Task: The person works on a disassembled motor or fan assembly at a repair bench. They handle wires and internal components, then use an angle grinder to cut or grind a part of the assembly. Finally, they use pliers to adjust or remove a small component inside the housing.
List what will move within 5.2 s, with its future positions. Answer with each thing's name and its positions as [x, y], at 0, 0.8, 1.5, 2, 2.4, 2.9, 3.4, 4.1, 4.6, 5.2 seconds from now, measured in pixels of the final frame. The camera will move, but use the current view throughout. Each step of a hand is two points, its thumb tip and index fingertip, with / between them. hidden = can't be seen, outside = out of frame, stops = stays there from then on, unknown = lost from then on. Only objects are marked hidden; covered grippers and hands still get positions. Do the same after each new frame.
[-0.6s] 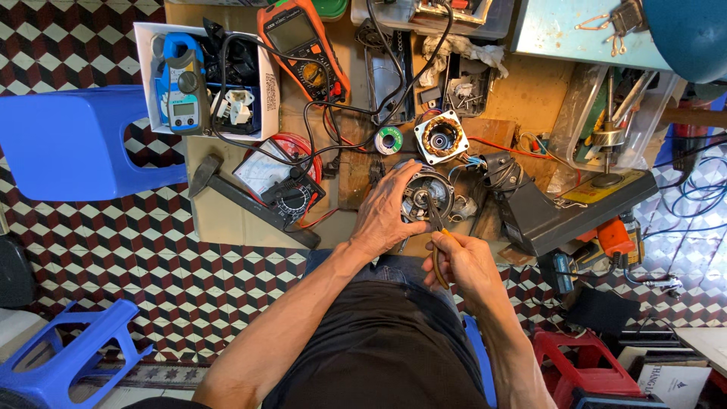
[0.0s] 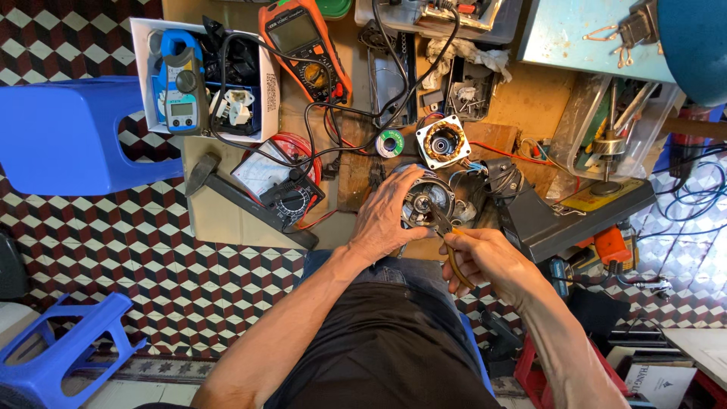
right hand: [453, 236]/[447, 254] [451, 229]/[458, 258] [450, 232]/[452, 254] [453, 225]/[454, 249] [453, 223]/[455, 247] [451, 240]/[454, 238] [461, 237]/[460, 212] [468, 237]/[460, 207] [454, 233]/[461, 225] [445, 244]/[443, 261]

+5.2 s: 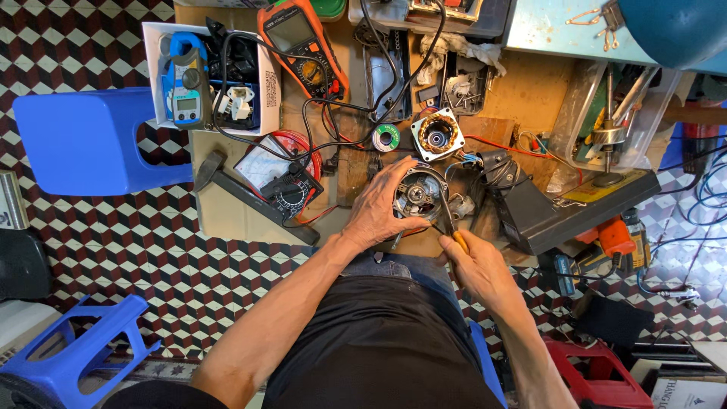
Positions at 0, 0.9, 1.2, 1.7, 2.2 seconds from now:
orange-handled pliers: [452, 228] [414, 236] stops
right hand: [445, 239]/[444, 257] [417, 234]/[401, 247] stops

